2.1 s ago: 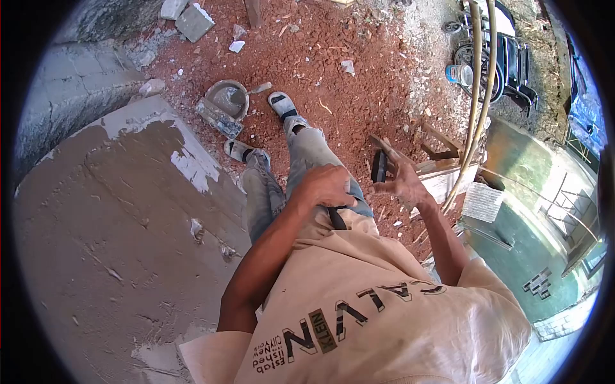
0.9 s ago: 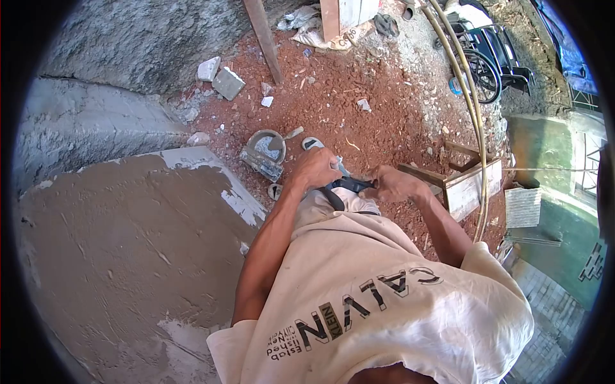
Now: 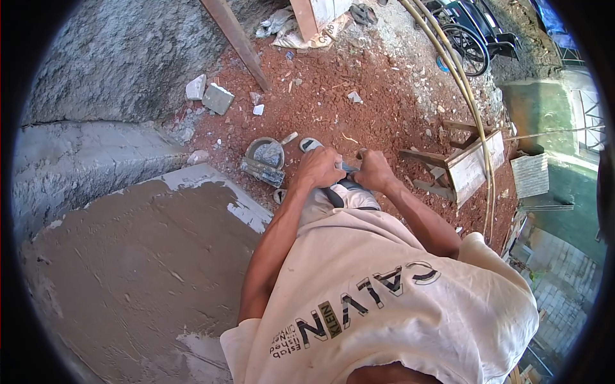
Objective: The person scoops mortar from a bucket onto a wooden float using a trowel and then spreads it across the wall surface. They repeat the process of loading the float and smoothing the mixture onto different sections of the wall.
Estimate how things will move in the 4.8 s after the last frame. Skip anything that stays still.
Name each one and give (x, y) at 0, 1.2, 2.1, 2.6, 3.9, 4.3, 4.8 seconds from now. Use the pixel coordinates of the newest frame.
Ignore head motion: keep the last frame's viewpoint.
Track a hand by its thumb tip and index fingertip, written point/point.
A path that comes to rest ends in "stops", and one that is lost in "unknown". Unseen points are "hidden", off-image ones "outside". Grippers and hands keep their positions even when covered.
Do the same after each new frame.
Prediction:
rectangular plastering float: (262, 172) (261, 171) (264, 171) (267, 165) (268, 186) (247, 175) (251, 172)
pointed trowel with wooden handle: (278, 146) (276, 149) (262, 157) (263, 153) (257, 155) (253, 147) (265, 137)
left hand: (340, 175)/(335, 171) (267, 171)/(261, 178) (261, 174)/(262, 169) (261, 166)/(262, 163) (266, 192)/(268, 188) (244, 180)/(246, 176) (247, 179)/(249, 174)
right hand: (358, 174)/(363, 159) (290, 145)/(286, 139) (284, 146)/(289, 150) (287, 156)/(285, 150) (272, 153)/(275, 149) (269, 145)/(272, 142) (279, 141)/(281, 140)

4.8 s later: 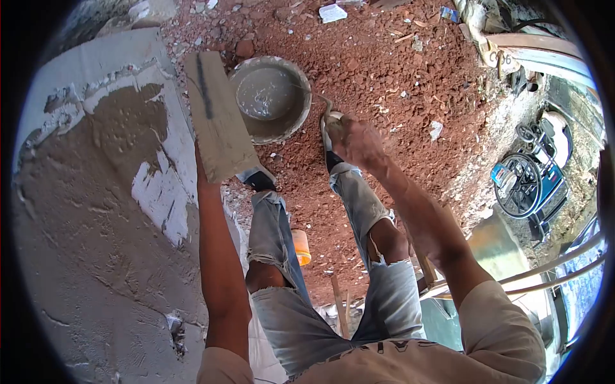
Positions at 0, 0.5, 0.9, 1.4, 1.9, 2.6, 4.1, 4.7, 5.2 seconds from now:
rectangular plastering float: (221, 116) (340, 78) (236, 65) (253, 66) (260, 81) (291, 122) (249, 171) (184, 133) (158, 135)
pointed trowel with wooden handle: (322, 101) (359, 98) (357, 91) (340, 73) (310, 89) (321, 130) (328, 102) stops
left hand: (203, 136)/(215, 125) (323, 87)/(336, 82) (218, 77)/(228, 67) (238, 66)/(249, 58) (240, 76)/(254, 68) (279, 142)/(295, 129) (235, 179)/(255, 158) (238, 270)/(234, 266) (231, 256)/(227, 261)
right hand: (334, 131)/(336, 125) (387, 146)/(396, 134) (382, 116)/(388, 115) (343, 89)/(350, 93) (322, 101)/(319, 102) (323, 204)/(331, 191) (276, 170)/(253, 164) (191, 124)/(182, 125) (164, 139)/(164, 134)

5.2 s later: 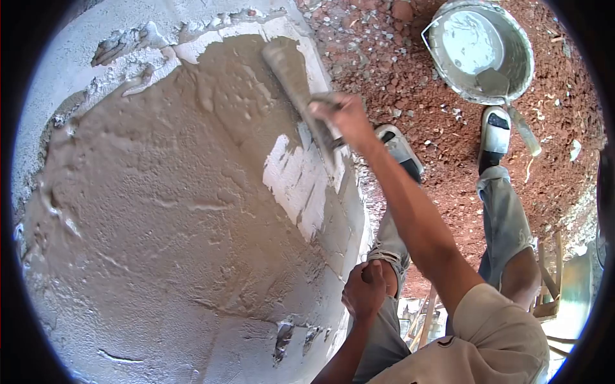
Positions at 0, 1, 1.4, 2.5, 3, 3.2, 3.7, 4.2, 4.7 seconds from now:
rectangular plastering float: (301, 101) (298, 74) (301, 82) (172, 222) (224, 163) (110, 291) outside (261, 148) outside
left hand: (376, 263)/(366, 266) (374, 257)/(361, 261) (373, 258)/(360, 262) (380, 269)/(364, 268) (372, 264)/(359, 268) (389, 275)/(370, 270) (389, 275)/(371, 271) (376, 267)/(363, 269) (391, 271)/(372, 275)
right hand: (311, 107)/(310, 101) (303, 71)/(302, 69) (308, 73)/(306, 74) (226, 244)/(224, 224) (231, 165)/(235, 165) (143, 316)/(146, 294) outside (259, 144)/(263, 143) outside

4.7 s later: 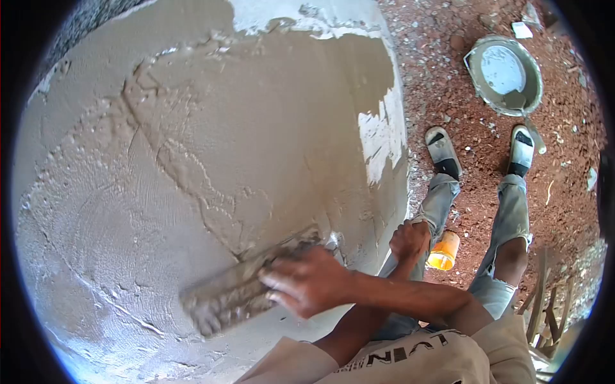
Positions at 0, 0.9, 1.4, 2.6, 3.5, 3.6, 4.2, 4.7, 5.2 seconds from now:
rectangular plastering float: (250, 283) (452, 146) (515, 155) (470, 63) (461, 88) (468, 100) (506, 132) (485, 121) (489, 135)
pointed trowel with wooden handle: (521, 109) (521, 109) (521, 109) (535, 71) (512, 98) (517, 106) (524, 121) (535, 105) (523, 110)
left hand: (425, 222)/(409, 228) (433, 222)/(434, 223) (495, 194)/(509, 193) (479, 81)/(475, 71) (469, 121)/(463, 110) (474, 135)/(469, 123) (510, 163)/(511, 158) (483, 152)/(485, 145) (485, 183)/(488, 167)
right hand: (271, 283)/(266, 262) (461, 147)/(451, 147) (531, 154)/(514, 143) (540, 93)/(545, 92) (535, 120)/(530, 132) (541, 134)/(534, 147) (525, 165)/(534, 154) (543, 137)/(544, 129) (511, 136)/(491, 133)

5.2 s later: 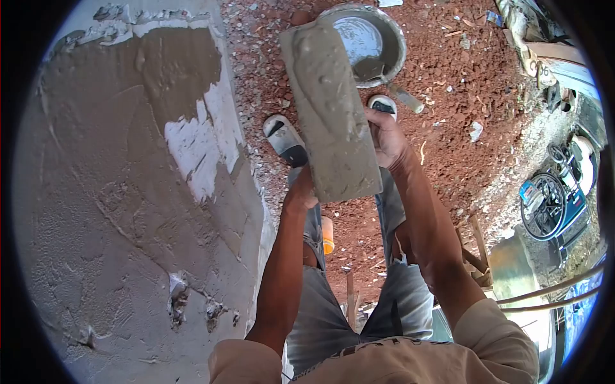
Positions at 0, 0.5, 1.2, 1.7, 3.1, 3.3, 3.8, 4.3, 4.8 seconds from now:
rectangular plastering float: (330, 111) (259, 107) (232, 92) (182, 145) (108, 223) (139, 310) (386, 376) outside outside
left hand: (333, 169)/(337, 149) (273, 241)/(265, 236) (256, 225)/(249, 224) (270, 229)/(256, 230) (285, 243)/(271, 239) (284, 237)/(270, 235) (308, 379)/(296, 383) outside (326, 321)/(318, 309)
right hand: (360, 107)/(331, 108) (270, 105)/(259, 105) (240, 92)/(238, 94) (194, 143)/(199, 148) (129, 235)/(132, 218) (162, 325)/(154, 306) outside/(370, 379) outside outside

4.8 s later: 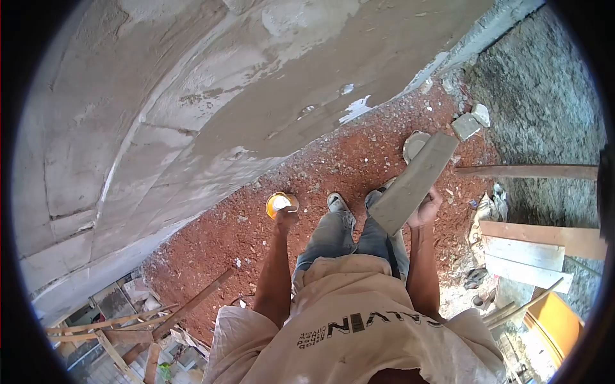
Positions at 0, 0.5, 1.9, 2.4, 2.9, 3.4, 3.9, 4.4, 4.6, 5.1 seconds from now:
rectangular plastering float: (414, 183) (407, 161) (414, 10) outside (423, 7) outside outside (415, 29) (408, 55) hidden
left hand: (298, 212)/(295, 205) (220, 173)/(206, 170) unknown
right hand: (430, 185)/(420, 172) (423, 164)/(407, 153) (418, 10)/(413, 19) outside (426, 5)/(425, 16) outside (371, 7)/(370, 12) (410, 33)/(415, 41) (420, 54)/(414, 58) unknown

